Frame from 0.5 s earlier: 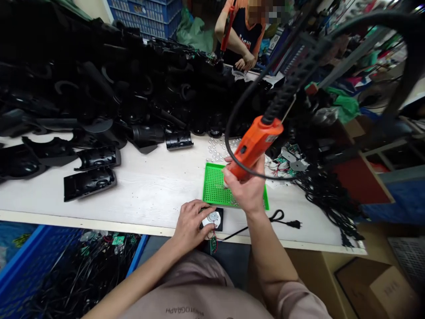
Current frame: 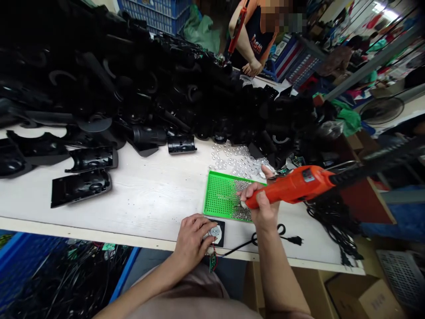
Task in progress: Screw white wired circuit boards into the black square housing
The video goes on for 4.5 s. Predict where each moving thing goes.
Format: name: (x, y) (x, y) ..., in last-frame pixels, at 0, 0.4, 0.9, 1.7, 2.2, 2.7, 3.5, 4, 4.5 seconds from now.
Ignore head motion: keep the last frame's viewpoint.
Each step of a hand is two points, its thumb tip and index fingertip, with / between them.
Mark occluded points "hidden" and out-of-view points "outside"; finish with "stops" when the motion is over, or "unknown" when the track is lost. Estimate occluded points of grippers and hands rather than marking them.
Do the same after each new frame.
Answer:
orange electric screwdriver: (291, 187) (253, 176) (282, 177) (272, 233) (307, 225) (253, 179) (254, 231) (261, 242) (257, 182)
left hand: (212, 234)/(217, 225) (212, 234)/(216, 224) (212, 235)/(216, 224) (213, 235)/(216, 224) (213, 236)/(216, 226) (211, 236)/(206, 222) stops
right hand: (259, 192)/(260, 173) (242, 188)/(230, 170) (260, 191)/(249, 167) (250, 245)/(236, 217) (274, 229)/(254, 189) (236, 189)/(230, 173) (234, 247)/(223, 209) (243, 258)/(219, 219) (243, 191)/(234, 175)

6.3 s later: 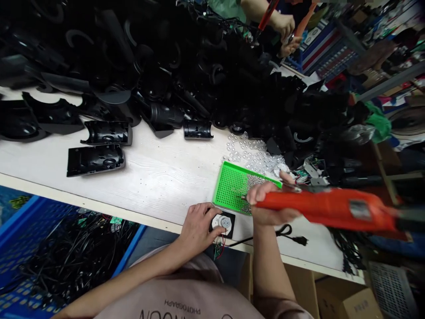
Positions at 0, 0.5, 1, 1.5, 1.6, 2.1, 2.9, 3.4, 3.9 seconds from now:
orange electric screwdriver: (325, 207) (279, 180) (330, 250) (307, 248) (302, 253) (296, 251) (307, 85) stops
white circuit board with wires and black power cord: (222, 224) (222, 223) (222, 224) (222, 223) (222, 223) (221, 222) (253, 224) (225, 249) hidden
left hand: (224, 228)/(221, 214) (223, 226)/(221, 213) (224, 226)/(222, 213) (224, 227)/(222, 212) (224, 227)/(222, 213) (224, 225)/(221, 213) (211, 236)/(222, 211) (241, 282)/(248, 253) unknown
right hand: (300, 219)/(281, 177) (261, 187)/(249, 169) (318, 268)/(284, 210) (282, 258)/(263, 214) (271, 257)/(253, 226) (265, 249)/(244, 223) (260, 228)/(253, 212) (287, 244)/(276, 230) (119, 292)/(119, 285)

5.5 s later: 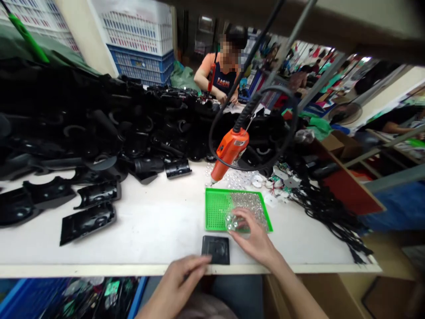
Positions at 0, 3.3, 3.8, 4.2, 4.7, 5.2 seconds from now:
white circuit board with wires and black power cord: hidden (307, 202) (339, 199) (324, 196) (343, 188) (351, 188)
black square housing: (216, 250) (252, 250) (246, 259) stops
left hand: (210, 265)/(214, 251) (250, 253)/(257, 244) (304, 199)/(299, 176) (300, 188)/(298, 177) (285, 183)/(288, 169) (296, 194)/(292, 194)
right hand: (232, 228)/(230, 213) (343, 212)/(339, 213) outside outside outside outside

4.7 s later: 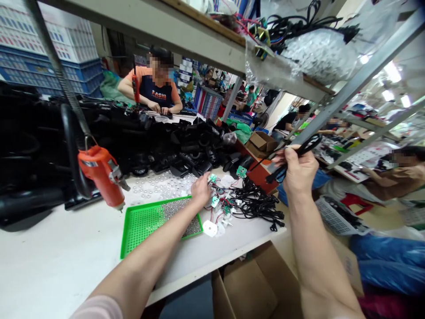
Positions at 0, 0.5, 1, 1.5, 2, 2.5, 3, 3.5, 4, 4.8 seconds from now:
white circuit board with wires and black power cord: (226, 182) (232, 181) (229, 199) (230, 212) (230, 202) (198, 234) (188, 282) (164, 293) (142, 287) (144, 284)
left hand: (209, 185)/(210, 173) (220, 193)/(219, 194) (227, 194)/(222, 190) (222, 193)/(226, 186) (231, 209)/(231, 201) (203, 250)/(217, 245) (185, 294)/(207, 302) (155, 303)/(173, 302) (131, 309)/(126, 272) (131, 304)/(127, 272)
right hand: (287, 147)/(286, 150) (311, 153)/(307, 157) (318, 182)/(317, 184) (313, 206)/(311, 208) (352, 174)/(338, 176) (294, 177)/(284, 179) (244, 268)/(238, 244) (162, 315)/outside (145, 298)/(144, 305) (146, 298)/(145, 297)

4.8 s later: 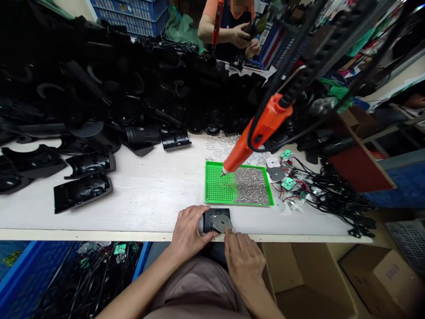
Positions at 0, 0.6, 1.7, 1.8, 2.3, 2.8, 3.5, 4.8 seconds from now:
left hand: (212, 231)/(211, 209) (211, 232)/(210, 210) (212, 219)/(211, 207) (213, 220)/(211, 207) (213, 219)/(211, 207) (212, 220)/(210, 207) (212, 220)/(211, 206) (219, 221)/(220, 212)
right hand: (230, 235)/(227, 233) (227, 233)/(218, 223) (247, 255)/(238, 249) (236, 253)/(229, 243) (208, 247)/(207, 236) (238, 256)/(237, 246) (226, 226)/(217, 218) (236, 205)/(233, 205)

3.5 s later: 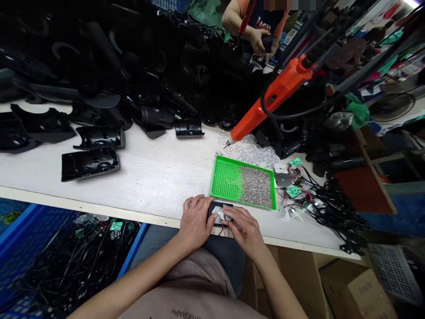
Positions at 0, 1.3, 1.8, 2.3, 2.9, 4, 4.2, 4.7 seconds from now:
orange electric screwdriver: (271, 99) (271, 99) (261, 91) (292, 152) (269, 164) (291, 218) (288, 226) (272, 160)
left hand: (215, 213)/(216, 199) (222, 215)/(224, 206) (221, 215)/(223, 206) (220, 215)/(223, 206) (220, 215)/(223, 206) (221, 215)/(223, 206) (221, 216)/(223, 206) (220, 217)/(216, 202)
right hand: (229, 220)/(221, 211) (240, 202)/(236, 202) (232, 122)/(267, 91) (274, 160)/(256, 145) (257, 174)/(236, 159) (268, 226)/(243, 207) (263, 235)/(238, 217) (260, 167)/(244, 151)

